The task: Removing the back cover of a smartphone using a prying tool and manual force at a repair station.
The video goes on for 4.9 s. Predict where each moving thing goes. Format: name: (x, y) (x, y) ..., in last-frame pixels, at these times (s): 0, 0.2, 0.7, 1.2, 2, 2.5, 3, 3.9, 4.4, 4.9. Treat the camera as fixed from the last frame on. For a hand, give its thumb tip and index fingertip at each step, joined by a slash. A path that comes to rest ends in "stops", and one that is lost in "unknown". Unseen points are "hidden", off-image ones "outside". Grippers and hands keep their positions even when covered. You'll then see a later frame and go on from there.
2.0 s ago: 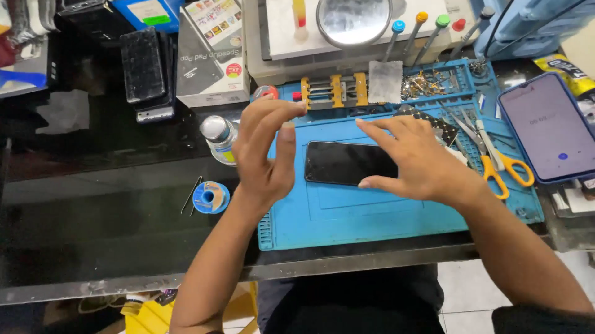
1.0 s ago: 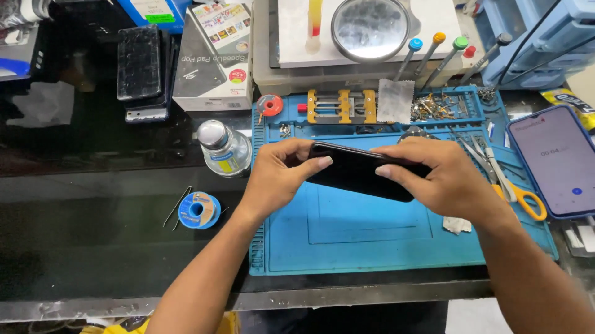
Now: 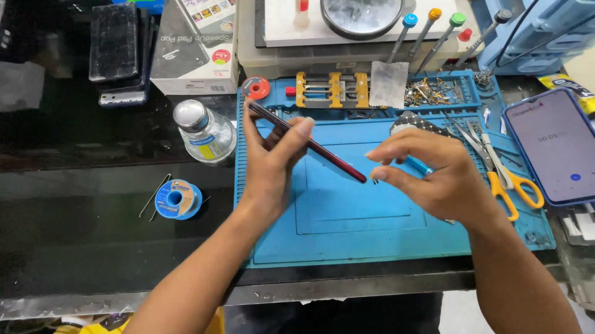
red and black smartphone: (307, 142) (268, 129) (276, 143) (275, 146) (279, 144) (275, 146) (282, 145) (286, 142) (294, 147) (303, 155)
SIM ejector pin with metal strip: hidden hidden hidden hidden hidden hidden hidden (478, 135) (476, 136) (503, 99)
left hand: (310, 130)/(266, 100) (262, 106)/(257, 94) (243, 105)/(286, 98) (248, 110)/(304, 98) (251, 112)/(307, 94) (245, 115)/(319, 98) (248, 111)/(310, 96) (248, 111)/(305, 92) (267, 120)/(312, 97) (315, 154)/(320, 101)
right hand: (369, 188)/(367, 150) (382, 180)/(380, 171) (377, 188)/(374, 182) (414, 158)/(417, 157) (434, 156)/(435, 148) (449, 140)/(449, 134) (449, 117)/(453, 125) (492, 132)/(494, 135) (487, 140)/(488, 129) (503, 106)/(489, 95)

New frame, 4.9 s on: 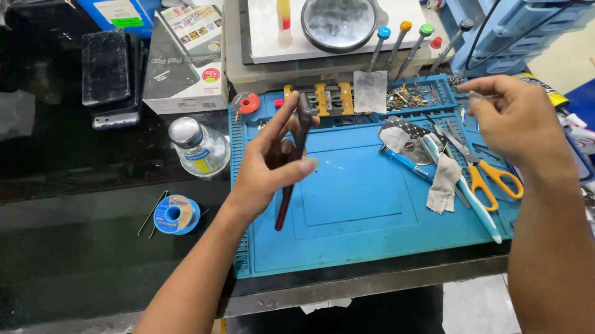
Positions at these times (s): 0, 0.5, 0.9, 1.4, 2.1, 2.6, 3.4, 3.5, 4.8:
red and black smartphone: (294, 160) (311, 169) (317, 180) (313, 173) (312, 172) (311, 172) (313, 174) stops
SIM ejector pin with metal strip: (474, 97) (397, 147) (366, 144) (370, 136) (376, 131) (387, 132) (377, 152) stops
left hand: (305, 159)/(306, 110) (341, 192)/(337, 130) (338, 197)/(348, 146) (340, 192)/(325, 154) (332, 187)/(327, 145) (333, 187)/(327, 146) (332, 191)/(329, 148) (332, 193)/(329, 151) (331, 194)/(332, 154)
right hand: (475, 105)/(462, 95) (371, 121)/(365, 122) (363, 145)/(362, 137) (365, 134)/(357, 124) (369, 129)/(359, 118) (368, 129)/(364, 124) (363, 125)/(363, 123) (361, 128)/(362, 126) (360, 141)/(357, 136)

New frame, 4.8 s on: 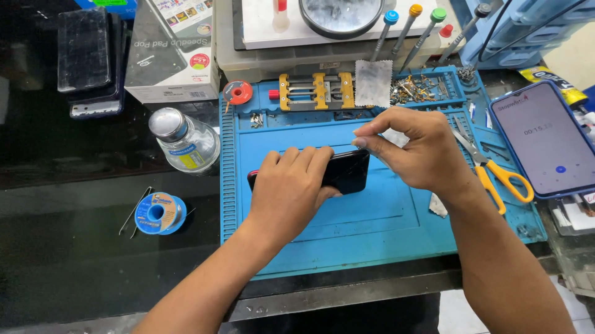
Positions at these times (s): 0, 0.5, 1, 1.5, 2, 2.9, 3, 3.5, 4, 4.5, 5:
left hand: (327, 194)/(328, 152) (326, 195)/(328, 152) (326, 195)/(329, 152) (327, 194)/(328, 151) (327, 194)/(328, 151) (327, 196)/(329, 154) (326, 196)/(329, 154) (326, 196)/(329, 155) (327, 195)/(329, 152) (328, 195)/(330, 155) (338, 193)/(325, 172)
right hand: (360, 139)/(357, 134) (360, 136)/(358, 132) (361, 135)/(360, 131) (359, 139)/(358, 135) (359, 140)/(360, 138) (366, 135)/(366, 129) (365, 138)/(363, 133) (362, 141)/(360, 138) (362, 141)/(359, 143) (363, 143)/(358, 145) (366, 156)/(367, 150)

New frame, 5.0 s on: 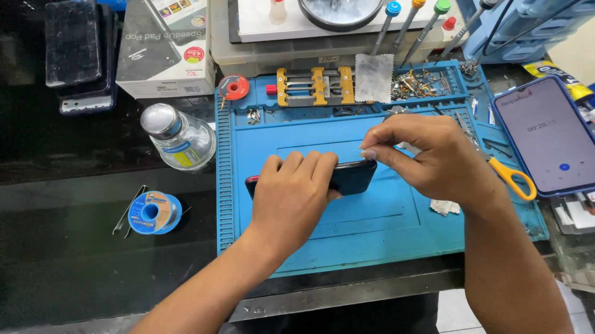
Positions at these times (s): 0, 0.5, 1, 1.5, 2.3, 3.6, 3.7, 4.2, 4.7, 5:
red and black smartphone: (312, 181) (313, 185) (313, 181) (312, 179) (313, 181) (289, 129) (290, 132) (291, 140) stops
SIM ejector pin with metal strip: (374, 160) (374, 162) (374, 161) (382, 164) (375, 163) (426, 142) stops
left hand: (337, 191)/(324, 170) (333, 188)/(323, 174) (337, 190)/(325, 168) (338, 190)/(325, 166) (336, 190)/(326, 167) (302, 131)/(273, 108) (300, 133)/(279, 111) (305, 137)/(284, 112) (305, 139)/(281, 108) (302, 140)/(278, 108)
right hand: (366, 153)/(367, 147) (370, 159)/(373, 158) (368, 156)/(368, 154) (367, 153)/(365, 147) (367, 161)/(364, 155) (339, 151)/(330, 133) (339, 154)/(328, 141) (338, 165)/(329, 161) (335, 161)/(330, 159) (337, 160)/(331, 158)

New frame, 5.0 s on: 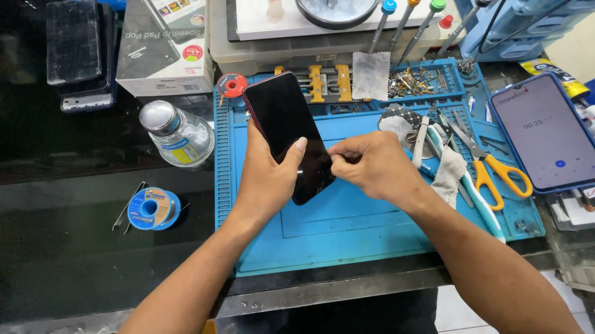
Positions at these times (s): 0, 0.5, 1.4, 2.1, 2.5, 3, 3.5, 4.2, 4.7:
red and black smartphone: (288, 137) (287, 132) (291, 137) (287, 138) (277, 130) (279, 129) (277, 115) (268, 127) (271, 126)
SIM card tray: hidden hidden (334, 159) (342, 162) (340, 130) stops
left hand: (301, 136)/(278, 104) (293, 130)/(275, 105) (299, 132)/(283, 107) (294, 131)/(280, 109) (285, 121)/(270, 101) (290, 124)/(273, 101) (294, 127)/(267, 91) (293, 129)/(211, 78) (299, 131)/(220, 78)
right hand: (336, 157)/(330, 155) (339, 158)/(332, 152) (341, 163)/(331, 157) (349, 158)/(331, 153) (350, 130)/(346, 121) (349, 125)/(344, 119) (329, 150)/(318, 138) (323, 168)/(308, 158) (327, 169)/(312, 160)

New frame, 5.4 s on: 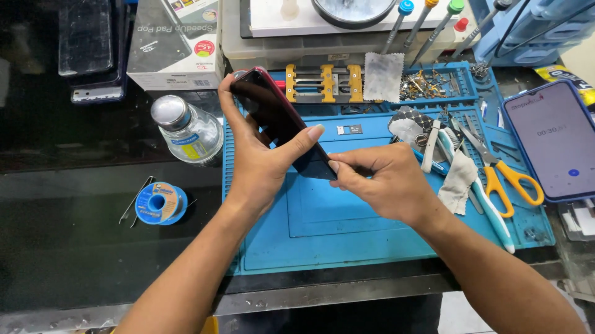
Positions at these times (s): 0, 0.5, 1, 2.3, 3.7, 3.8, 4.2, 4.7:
red and black smartphone: (283, 123) (282, 123) (281, 125) (304, 137) (327, 149) (331, 148) (332, 150) (337, 157)
left hand: (317, 129)/(240, 73) (316, 129)/(241, 75) (318, 132)/(243, 79) (329, 155)/(260, 79) (360, 187)/(298, 100) (361, 189)/(303, 102) (354, 183)/(306, 106) (328, 165)/(330, 129)
right hand: (336, 166)/(326, 164) (335, 163)/(325, 162) (335, 164)/(331, 169) (344, 160)/(342, 142) (368, 163)/(367, 137) (369, 160)/(372, 139) (377, 159)/(376, 146) (370, 165)/(365, 151)

